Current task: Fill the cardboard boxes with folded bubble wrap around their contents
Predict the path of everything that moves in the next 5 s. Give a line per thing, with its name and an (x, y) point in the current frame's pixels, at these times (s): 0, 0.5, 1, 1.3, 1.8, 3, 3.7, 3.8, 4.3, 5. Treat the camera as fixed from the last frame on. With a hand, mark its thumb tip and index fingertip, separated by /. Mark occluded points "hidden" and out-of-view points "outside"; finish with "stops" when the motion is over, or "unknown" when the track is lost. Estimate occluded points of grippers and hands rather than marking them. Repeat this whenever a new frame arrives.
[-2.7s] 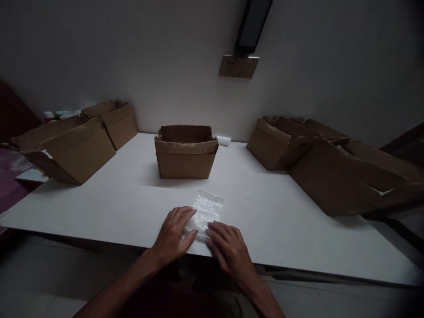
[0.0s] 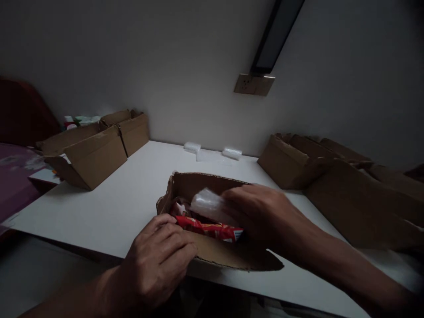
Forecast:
cardboard box with red snack packets: (215, 225) (214, 231) (214, 229) (213, 220) (222, 208) hidden (354, 209) stops
bubble wrap sheet: (211, 205) (197, 205) (193, 203) (211, 200) (211, 200) hidden hidden hidden hidden hidden
cardboard box with white and purple packs: (86, 156) (86, 156) (86, 156) (86, 156) (86, 156) (86, 156) (86, 156) (86, 156) (99, 155) (211, 217)
left hand: (184, 252)/(201, 252) (182, 257)/(199, 255) (184, 254)/(197, 253) (150, 240)/(154, 224) (192, 218)/(187, 193) (230, 237)/(237, 226) (225, 245)/(230, 239) (196, 210)/(200, 200) (107, 144)/(107, 142) (160, 221)/(157, 197)
right hand: (230, 206)/(230, 212) (208, 202)/(207, 202) (205, 207)/(205, 212) (251, 198)/(245, 190) (249, 235)/(246, 222) unknown

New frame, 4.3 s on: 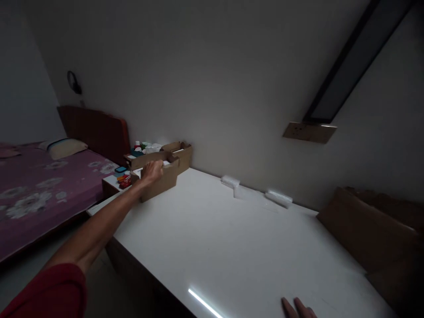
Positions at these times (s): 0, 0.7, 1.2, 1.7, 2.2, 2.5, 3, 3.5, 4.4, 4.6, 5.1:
cardboard box with white and purple packs: (156, 177) (256, 275) (239, 216) (234, 215) (237, 215) (239, 214) (246, 214) stops
bubble wrap sheet: (249, 194) (249, 194) (263, 204) (279, 216) (286, 222) (316, 263) (286, 310) (262, 302) (258, 302) (254, 293) (230, 279)
left hand: (163, 169)/(163, 168) (196, 255)/(197, 228) (216, 227)/(211, 211) (215, 226)/(205, 213) (215, 224)/(207, 211) (216, 224)/(211, 210) (250, 316)/(256, 282) (232, 265)/(232, 267) (199, 286)/(209, 265) (202, 286)/(210, 266) (218, 257)/(216, 248)

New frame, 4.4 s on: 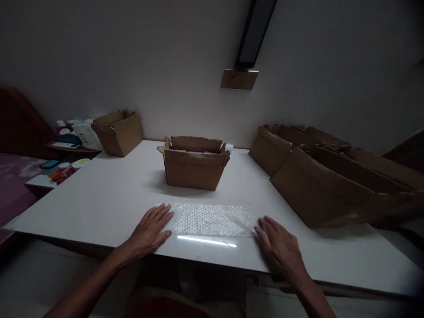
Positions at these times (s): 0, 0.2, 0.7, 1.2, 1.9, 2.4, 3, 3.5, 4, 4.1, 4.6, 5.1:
cardboard box with white and purple packs: (194, 164) (194, 164) (194, 164) (194, 164) (194, 164) (197, 173) stops
bubble wrap sheet: (211, 220) (208, 216) (183, 216) (180, 215) (186, 219) (186, 221) (183, 219) (189, 226) (193, 222) (196, 207) (198, 162) (198, 163)
left hand: (168, 231)/(173, 214) (170, 230)/(175, 214) (172, 205)/(175, 199) (161, 222)/(161, 201) (162, 212)/(165, 203) (173, 190)/(171, 175) (161, 215)/(162, 214) (168, 226)/(172, 207) (163, 227)/(165, 227) (163, 207)/(165, 210) (172, 162)/(174, 162) (189, 153)/(179, 162)
right hand: (256, 228)/(255, 218) (248, 223)/(250, 221) (195, 224)/(196, 200) (198, 220)/(194, 214) (216, 211)/(214, 207) (217, 195)/(221, 184) (202, 213)/(210, 220) (216, 223)/(214, 226) (218, 216)/(216, 218) (224, 203)/(221, 203) (219, 164)/(220, 164) (213, 157)/(214, 161)

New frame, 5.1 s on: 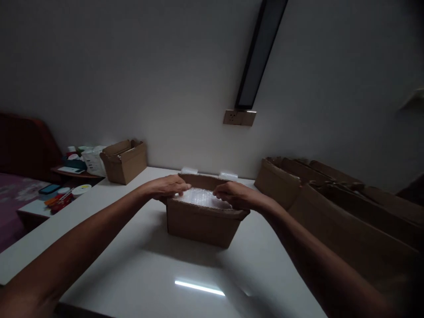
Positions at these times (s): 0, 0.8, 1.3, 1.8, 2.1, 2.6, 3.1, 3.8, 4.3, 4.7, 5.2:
cardboard box with white and purple packs: (204, 215) (230, 219) (261, 192) (266, 188) (263, 184) stops
bubble wrap sheet: (202, 198) (274, 179) stops
cardboard box with white product carton: (125, 161) (125, 161) (125, 161) (125, 161) (125, 161) (125, 161) (125, 161) (125, 161) (131, 164) (137, 209) (148, 222)
bubble wrap sheet: (229, 176) (229, 176) (229, 176) (229, 176) (231, 176) (228, 180) (185, 183) (186, 180) stops
left hand: (193, 190)/(182, 199) (199, 228)/(194, 212) (245, 216)/(243, 197) (245, 203)/(243, 191) (232, 191)/(230, 180) (227, 183)/(223, 180) (186, 189)/(182, 184) (147, 164)/(146, 151) (136, 157)/(132, 154) (79, 234)/(86, 227) (121, 259)/(115, 236)
right hand: (219, 194)/(220, 199) (256, 260)/(256, 237) (270, 228)/(271, 216) (260, 222)/(257, 217) (252, 223)/(246, 218) (251, 223)/(252, 212) (250, 218)/(248, 214) (195, 220)/(197, 207) (194, 214)/(194, 204) (199, 211)/(198, 207) (182, 262)/(179, 229)

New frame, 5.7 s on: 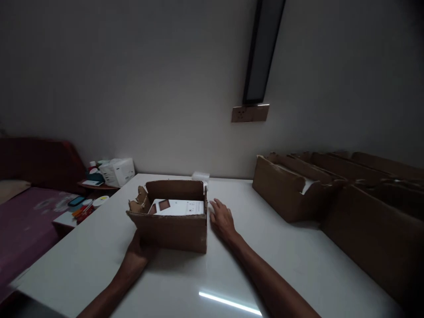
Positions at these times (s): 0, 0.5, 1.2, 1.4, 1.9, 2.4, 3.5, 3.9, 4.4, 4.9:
cardboard box with white product carton: (172, 217) (170, 221) (176, 215) (193, 219) (198, 207) (199, 206) (198, 205) (197, 205) (195, 205) (193, 211)
bubble wrap sheet: (196, 188) (196, 188) (196, 188) (196, 188) (196, 188) (196, 188) (260, 228) (279, 236) (263, 230) (265, 296)
left hand: (156, 241)/(148, 225) (165, 232)/(157, 208) (153, 245)/(152, 230) (168, 246)/(165, 233) (176, 228)/(171, 214) (175, 229)/(171, 214) (174, 229)/(170, 213) (176, 228)/(170, 212) (173, 228)/(169, 212) outside/(214, 285)
right hand: (214, 213)/(209, 202) (203, 189)/(200, 189) (230, 256)/(224, 229) (227, 260)/(220, 225) (240, 221)/(231, 206) (321, 269)/(309, 262) (276, 259)/(268, 246) (234, 223)/(237, 216) (270, 236)/(268, 236) outside

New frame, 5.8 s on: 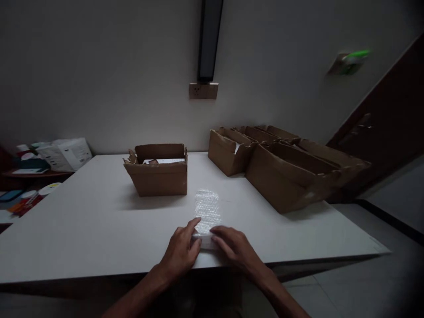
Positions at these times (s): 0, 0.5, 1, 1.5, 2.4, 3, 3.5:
bubble wrap sheet: (207, 216) (204, 226) (202, 226) (200, 243) (207, 202) (151, 154) hidden
left hand: (196, 240)/(200, 219) (194, 247)/(201, 226) (192, 251)/(199, 228) (186, 238)/(187, 218) (131, 174)/(120, 158) (137, 181)/(136, 174) (136, 177)/(135, 167)
right hand: (216, 236)/(210, 230) (217, 242)/(209, 235) (214, 241)/(206, 237) (206, 237)/(206, 225) (210, 197)/(212, 195) (146, 143)/(149, 147) (135, 159)/(141, 161)

